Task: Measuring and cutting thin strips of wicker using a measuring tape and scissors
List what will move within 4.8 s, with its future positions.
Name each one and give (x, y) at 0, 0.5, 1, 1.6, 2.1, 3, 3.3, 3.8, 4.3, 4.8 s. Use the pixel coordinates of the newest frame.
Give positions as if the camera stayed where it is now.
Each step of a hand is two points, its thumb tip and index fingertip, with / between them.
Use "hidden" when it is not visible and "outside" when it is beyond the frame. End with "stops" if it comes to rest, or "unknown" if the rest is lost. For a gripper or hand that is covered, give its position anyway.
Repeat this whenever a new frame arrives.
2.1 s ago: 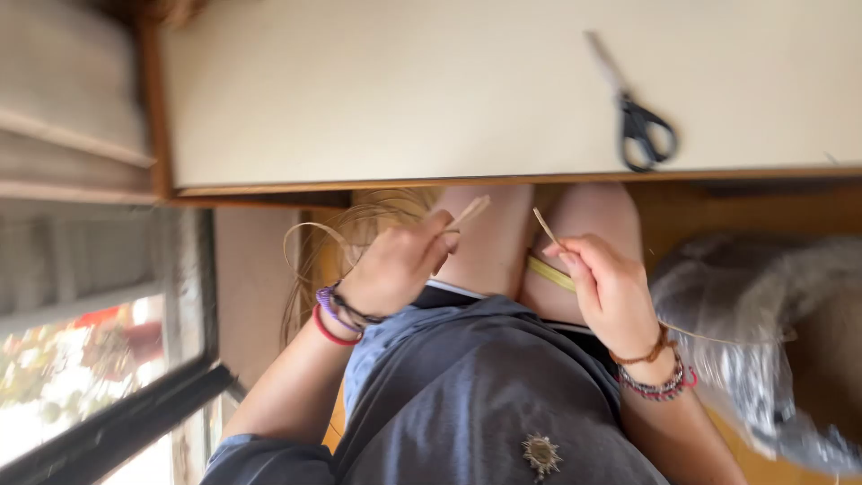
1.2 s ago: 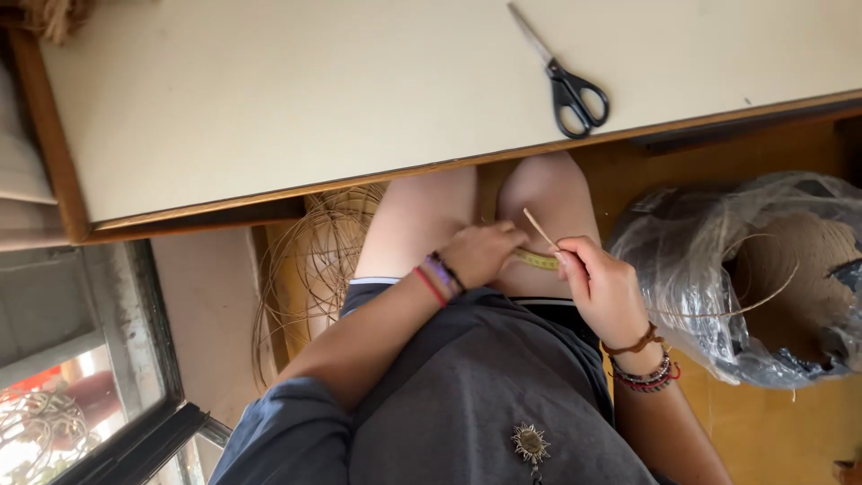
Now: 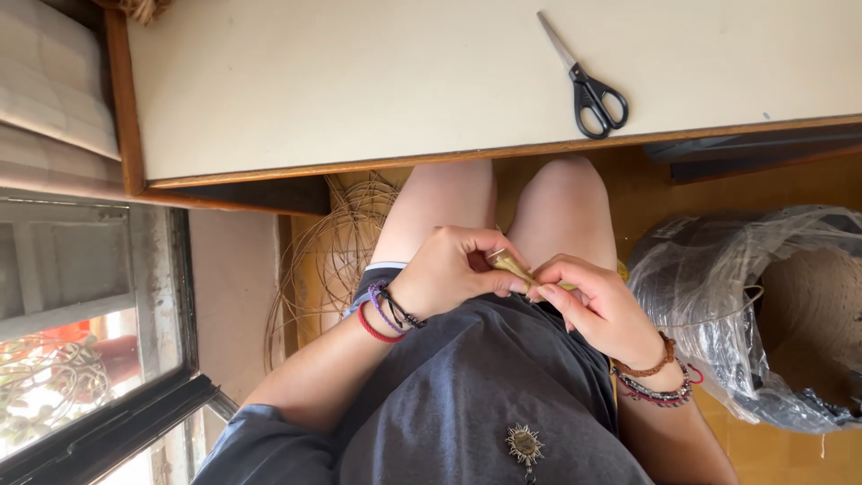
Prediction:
yellow measuring tape: (515, 269) (522, 260) (480, 251) (508, 261) (521, 287) (562, 277) (557, 270) (573, 280) (569, 277) (563, 272)
thin wicker strip: (512, 261) (509, 250) (464, 246) (452, 252) (348, 223) (339, 271) (307, 278) (426, 268) (510, 283) (499, 278)
left hand: (530, 293)/(529, 270) (503, 244)/(500, 237) (397, 220)/(387, 193) (423, 245)/(419, 248) (533, 287)/(522, 287) (534, 292)/(511, 302) (473, 274)/(453, 288) (545, 295)/(539, 295) (499, 285)/(478, 298) (464, 273)/(459, 283)
right hand: (543, 286)/(535, 296) (552, 280)/(546, 264) (553, 288)/(543, 294) (611, 291)/(605, 302) (534, 290)/(534, 298) (573, 295)/(562, 299) (628, 297)/(615, 304) (562, 292)/(551, 296) (602, 302)/(588, 299) (611, 303)/(601, 308)

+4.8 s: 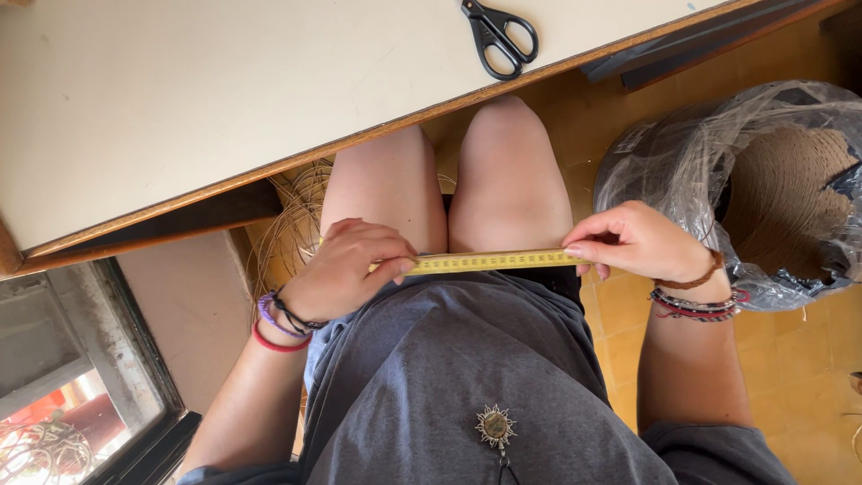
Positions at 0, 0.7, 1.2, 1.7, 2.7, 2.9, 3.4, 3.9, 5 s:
yellow measuring tape: (488, 261) (517, 263) (533, 263) (470, 262) stops
thin wicker strip: (451, 255) (515, 255) (540, 250) (548, 207) (477, 206) (505, 233) (488, 195) (480, 208) (489, 230)
left hand: (410, 261)/(410, 271) (503, 262)/(484, 281) (535, 253)/(533, 250) (539, 206)/(541, 208) (353, 169)/(349, 162) (459, 216)/(454, 139) (386, 214)/(396, 206) (390, 226)/(385, 234) (451, 233)/(449, 236)
right hand: (571, 252)/(563, 258) (541, 256)/(532, 264) (556, 254)/(548, 256) (555, 208)/(536, 209) (629, 223)/(613, 226) (551, 239)/(547, 237) (619, 205)/(603, 207) (594, 209)/(583, 212) (543, 213)/(526, 232)

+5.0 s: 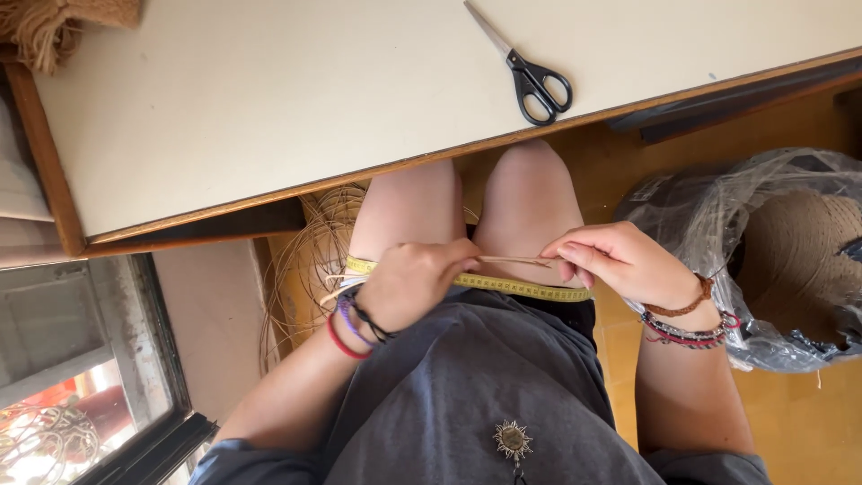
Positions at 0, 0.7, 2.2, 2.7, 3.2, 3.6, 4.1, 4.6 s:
yellow measuring tape: (496, 284) (496, 284) (513, 298) (512, 290) (500, 274) (498, 262) (497, 255) (514, 262)
thin wicker strip: (512, 260) (453, 221) (445, 210) (478, 217) (444, 221) (437, 221) (438, 210) (424, 223)
left hand: (476, 259)/(473, 262) (406, 252)/(396, 226) (489, 307)/(484, 297) (470, 293)/(466, 286) (508, 280)/(490, 260) (495, 254)/(501, 252) (472, 231)/(477, 234) (399, 227)/(351, 198)
right hand: (564, 248)/(546, 265) (507, 242)/(502, 247) (555, 266)/(545, 264) (563, 269)/(553, 272) (507, 266)/(497, 261) (508, 256)/(494, 244) (531, 270)/(518, 252) (585, 282)/(577, 292)

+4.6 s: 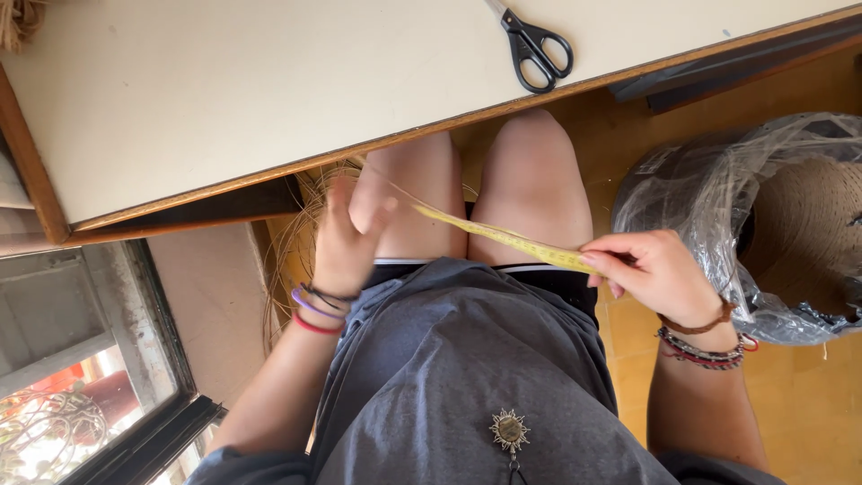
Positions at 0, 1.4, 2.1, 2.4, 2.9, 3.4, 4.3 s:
black-handled scissors: (525, 38) (525, 38) (525, 38) (525, 38) (525, 38) (520, 35) (524, 233)
yellow measuring tape: (509, 240) (543, 247) (508, 231) (512, 218) stops
thin wicker strip: (418, 201) (414, 191) (508, 234) (498, 238) (496, 226) (475, 185) (446, 160)
left hand: (391, 206)/(341, 177) (544, 242)/(535, 235) (504, 237)/(493, 231) (491, 241)/(480, 251) (479, 225)/(476, 227) (468, 190)/(467, 192) (439, 163)/(444, 169)
right hand: (585, 257)/(577, 268) (567, 243)/(551, 245) (526, 241)/(516, 241) (500, 241)/(499, 243) (522, 217)/(508, 222) (540, 86)/(550, 32) (530, 282)/(526, 237)

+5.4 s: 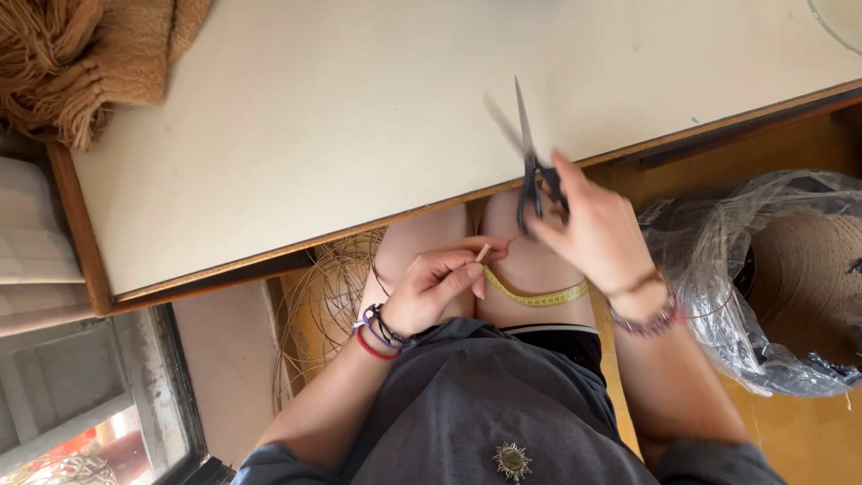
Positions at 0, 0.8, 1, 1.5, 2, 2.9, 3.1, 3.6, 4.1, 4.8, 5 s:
black-handled scissors: (533, 172) (513, 150) stops
thin wicker strip: (481, 255) (472, 248) (481, 230) (470, 241) (429, 243) (507, 257) (382, 291) (507, 287) (504, 240) (406, 306) (519, 280)
thin wicker strip: hidden hidden (537, 220) (482, 246) (450, 249) (561, 260) (687, 267) (548, 289) (557, 249) (657, 273) (565, 277)
left hand: (480, 264)/(482, 296) (475, 265)/(478, 296) (479, 238)/(486, 247) (492, 252)/(503, 264) (427, 242)/(436, 248) (399, 275)/(396, 271) (533, 338)/(515, 282) (469, 312)/(450, 244) (403, 286)/(411, 270) (550, 320)/(529, 250) (467, 298)/(462, 306)
right hand: (537, 216)/(552, 155) (511, 255)/(500, 247) (540, 246)/(514, 247) (509, 281)/(495, 281) (564, 276)/(554, 272) (645, 282)/(639, 268) (546, 309)/(553, 310) (595, 296)/(592, 293) (633, 281)/(627, 275) (537, 309)/(531, 301) (606, 290)/(596, 281)

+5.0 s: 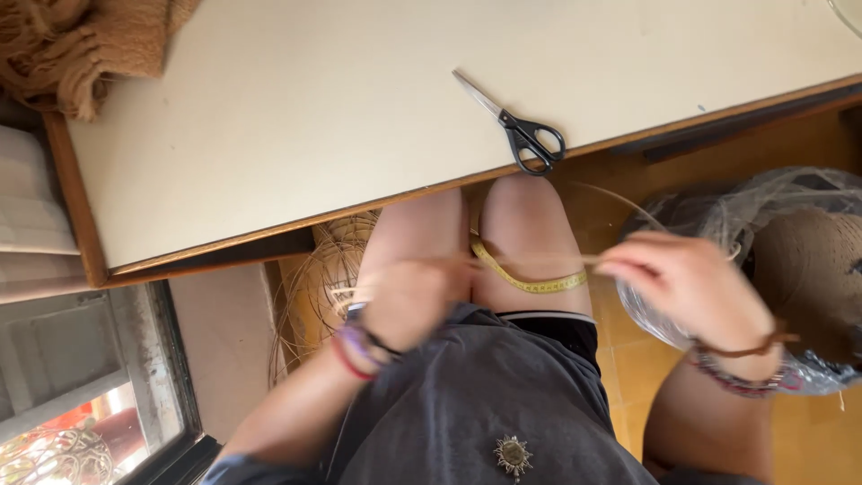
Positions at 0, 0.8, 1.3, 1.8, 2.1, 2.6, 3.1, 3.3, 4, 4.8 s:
black-handled scissors: (519, 129) (519, 129) (519, 129) (519, 129) (519, 129) (519, 129) (513, 136) (513, 149) (517, 270) (491, 262)
thin wicker strip: (519, 263) (503, 270) (497, 266) (491, 265) (508, 268) (503, 277) (468, 227) (457, 229) (477, 261) (480, 287)
thin wicker strip: (566, 260) (521, 270) (534, 270) (536, 262) (524, 265) (642, 256) (509, 208) (502, 209) (555, 229) (468, 266)
left hand: (466, 279)/(460, 287) (503, 320)/(489, 241) (434, 297)/(441, 238) (411, 274)/(415, 269) (493, 276)/(483, 278) (514, 287)/(507, 271) (451, 241)/(451, 255) (439, 243)/(440, 256) (463, 273)/(459, 291) (456, 299)/(455, 315)
right hand: (606, 274)/(597, 266) (533, 281)/(532, 278) (566, 279)/(562, 272) (572, 261)/(568, 268) (535, 271)/(537, 276) (516, 278)/(523, 283) (536, 178)/(530, 120) (543, 177)/(535, 136) (505, 313)/(503, 279) (498, 297)/(492, 303)

